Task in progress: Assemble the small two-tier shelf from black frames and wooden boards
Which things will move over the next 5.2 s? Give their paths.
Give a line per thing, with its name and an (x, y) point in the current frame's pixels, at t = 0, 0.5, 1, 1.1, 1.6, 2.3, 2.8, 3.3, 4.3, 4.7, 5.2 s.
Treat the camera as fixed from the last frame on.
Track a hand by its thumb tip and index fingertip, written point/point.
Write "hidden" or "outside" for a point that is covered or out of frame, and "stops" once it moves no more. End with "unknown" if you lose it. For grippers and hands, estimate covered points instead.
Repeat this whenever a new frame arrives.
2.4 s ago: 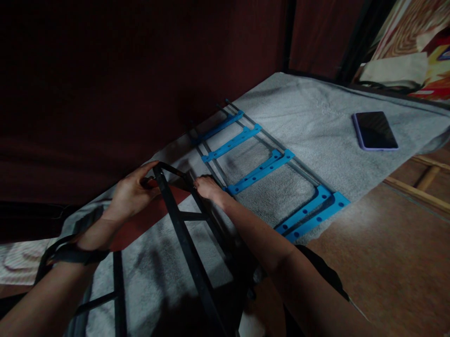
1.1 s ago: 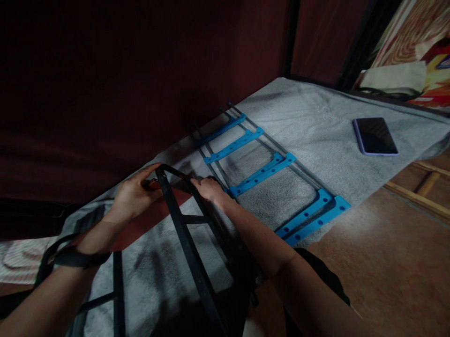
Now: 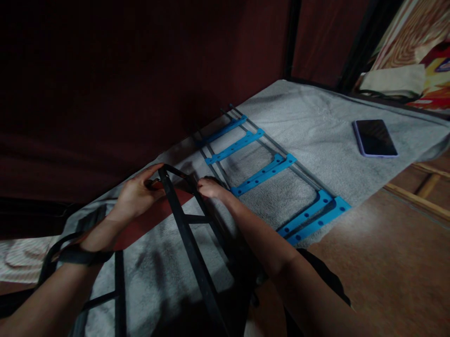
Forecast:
small shelf with black frames and red-brown boards: (157, 262) (158, 262) (158, 261) (159, 262) (159, 261) (160, 262) (160, 261) (163, 258) (124, 327) (130, 311) (138, 301)
right hand: (197, 189)/(197, 194) (197, 189)/(198, 193) (196, 187)/(198, 191) (193, 184)/(199, 190) (196, 186)/(198, 190) (197, 188)/(197, 188) (201, 188)/(199, 190) (201, 187)/(199, 189) (215, 201)/(209, 198) (264, 304)/(257, 285) (258, 316)/(246, 298)

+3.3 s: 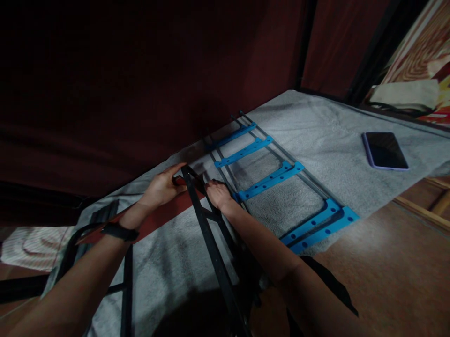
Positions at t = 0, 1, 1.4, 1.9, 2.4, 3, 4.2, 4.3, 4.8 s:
small shelf with black frames and red-brown boards: (171, 255) (137, 315) (141, 301) (148, 293) (139, 300) (149, 284) outside stops
right hand: (210, 189)/(208, 191) (225, 202)/(220, 199) (269, 307)/(262, 288) (263, 319)/(251, 300) (248, 323)/(241, 315) (254, 307)/(249, 289) outside/(249, 310) outside/(248, 307) outside/(250, 312)

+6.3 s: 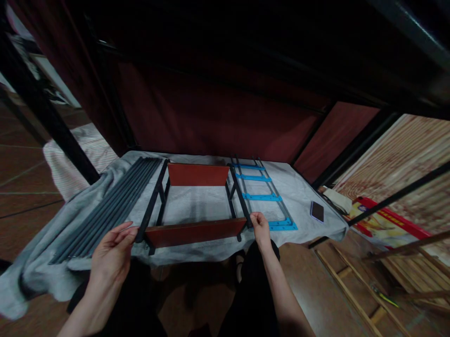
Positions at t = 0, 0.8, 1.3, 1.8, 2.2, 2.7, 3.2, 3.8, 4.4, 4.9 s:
left hand: (139, 232)/(131, 225) (141, 229)/(133, 223) (141, 230)/(133, 223) (141, 232)/(135, 225) (140, 232)/(134, 223) (140, 228)/(139, 227) stops

